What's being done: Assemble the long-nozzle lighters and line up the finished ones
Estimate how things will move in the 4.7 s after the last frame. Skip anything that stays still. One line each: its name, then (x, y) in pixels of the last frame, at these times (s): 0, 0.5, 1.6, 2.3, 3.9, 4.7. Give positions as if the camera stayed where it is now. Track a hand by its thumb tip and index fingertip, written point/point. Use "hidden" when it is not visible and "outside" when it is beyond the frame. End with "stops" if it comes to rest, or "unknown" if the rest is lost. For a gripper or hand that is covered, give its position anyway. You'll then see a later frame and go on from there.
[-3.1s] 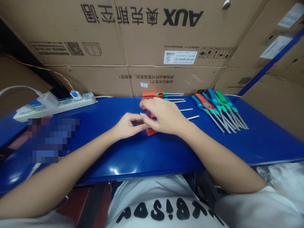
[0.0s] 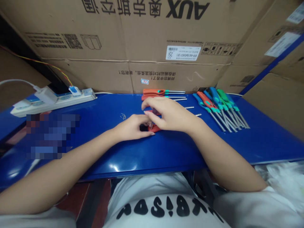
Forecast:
red long-nozzle lighter: (169, 124) (170, 124) (173, 123) (178, 117) (212, 103) (210, 104)
red long-nozzle lighter: (166, 111) (166, 111) (166, 111) (166, 111) (166, 111) (169, 126)
small dark purple screwdriver: (152, 113) (153, 114) (180, 107) (186, 109) (204, 91) (167, 107)
left hand: (154, 133)/(153, 129) (154, 133)/(153, 129) (153, 127)/(151, 129) (145, 114)/(141, 117) (124, 113)/(121, 116) (151, 130)/(153, 124)
right hand: (150, 114)/(143, 111) (150, 114)/(145, 111) (173, 110)/(176, 112) (179, 119)/(184, 118) (197, 93)/(200, 96) (158, 108)/(162, 115)

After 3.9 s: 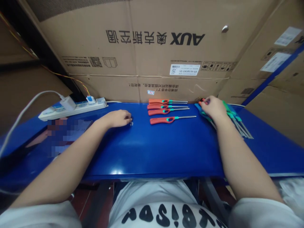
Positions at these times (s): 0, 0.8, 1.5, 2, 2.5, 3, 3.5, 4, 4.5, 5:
red long-nozzle lighter: (171, 119) (173, 133) (174, 135) (174, 135) (174, 135) (174, 135) (171, 131) (173, 132) (172, 133) (172, 138)
small dark purple screwdriver: (205, 101) (171, 115) (164, 117) (164, 117) (163, 118) (158, 117) (158, 122) (155, 123) (153, 120) (143, 117)
left hand: (131, 120)/(128, 123) (156, 136)/(157, 131) (153, 120)/(156, 125) (149, 113)/(153, 117) (152, 122)/(155, 123) (151, 137)/(157, 131) (147, 136)/(158, 133) (158, 140)/(163, 135) (154, 136)/(159, 132) (152, 132)/(155, 127)
right hand: (199, 103)/(201, 106) (162, 116)/(166, 122) (159, 112)/(162, 120) (158, 112)/(162, 119) (155, 116)/(157, 118) (149, 116)/(152, 116) (149, 122)/(153, 123) (147, 122)/(147, 122) (146, 118)/(152, 122) (142, 119)/(142, 120)

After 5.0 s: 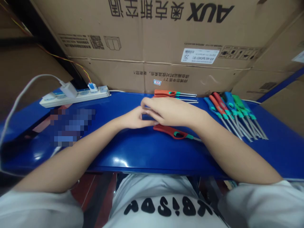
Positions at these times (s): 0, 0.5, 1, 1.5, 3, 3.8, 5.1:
small dark purple screwdriver: (149, 109) (158, 106) (159, 109) (159, 114) stops
left hand: (157, 125)/(161, 120) (160, 120)/(158, 119) (161, 126)/(160, 120) (159, 132)/(160, 127) stops
right hand: (148, 111)/(147, 112) (156, 109)/(159, 109) (155, 108)/(159, 110) (157, 108)/(148, 103) (155, 111)/(149, 109) (159, 113)/(147, 108) (153, 113)/(148, 107)

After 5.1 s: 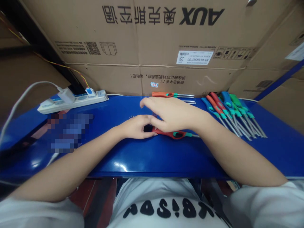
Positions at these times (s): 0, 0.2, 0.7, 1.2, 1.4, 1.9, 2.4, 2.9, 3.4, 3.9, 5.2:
red long-nozzle lighter: (179, 134) (179, 134) (179, 134) (179, 134) (179, 133) (179, 133) (179, 133) (176, 134) (178, 134) (180, 136) (211, 110)
small dark purple screwdriver: (157, 117) (157, 117) (157, 116) (156, 116) (157, 115) (157, 116) (156, 116) (176, 87) (178, 125) (178, 127) hidden
left hand: (156, 134)/(158, 129) (156, 134)/(158, 130) (156, 134)/(158, 129) (157, 134)/(158, 129) (157, 135)/(159, 128) (157, 134)/(157, 129) (157, 135)/(157, 130) (157, 136)/(156, 131) (156, 129)/(155, 130) (159, 131)/(152, 132) (136, 108)/(130, 114)
right hand: (151, 116)/(145, 110) (152, 115)/(143, 112) (150, 115)/(146, 113) (152, 117)/(144, 113) (152, 117)/(147, 116) (150, 116)/(147, 114) (152, 116)/(143, 110) (167, 96)/(172, 99) (177, 134)/(177, 132) (177, 139)/(177, 133) (206, 108)/(213, 109)

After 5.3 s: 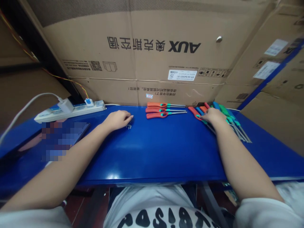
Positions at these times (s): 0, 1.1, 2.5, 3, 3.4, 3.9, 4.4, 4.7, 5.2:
red long-nozzle lighter: (164, 115) (167, 131) (169, 136) stops
red long-nozzle lighter: (163, 110) (165, 125) hidden hidden hidden hidden hidden hidden hidden
small dark purple screwdriver: hidden (188, 124) (151, 122) (145, 125) (148, 126) (149, 127) (150, 127) stops
left hand: (133, 117)/(127, 122) (152, 136)/(154, 120) (154, 137)/(153, 136) (152, 134)/(153, 133) (154, 139)/(153, 133) (153, 144)/(156, 136) stops
right hand: (197, 117)/(203, 117) (188, 130)/(182, 126) (147, 121)/(150, 124) (141, 123)/(145, 124) (143, 122)/(145, 122) (145, 124)/(143, 123) (148, 123)/(142, 120) (148, 125)/(142, 124) (146, 126)/(146, 126)

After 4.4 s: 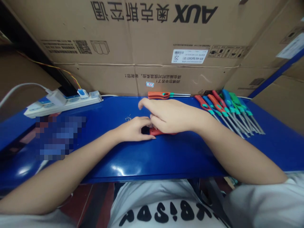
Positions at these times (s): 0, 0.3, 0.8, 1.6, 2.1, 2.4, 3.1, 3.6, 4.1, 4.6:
right hand: (149, 116)/(142, 112) (149, 119)/(143, 118) (147, 120)/(147, 120) (149, 118)/(144, 117) (149, 116)/(146, 115) (152, 116)/(144, 115) (149, 118)/(142, 115) (149, 119)/(145, 117) (149, 116)/(144, 116) (147, 119)/(145, 118)

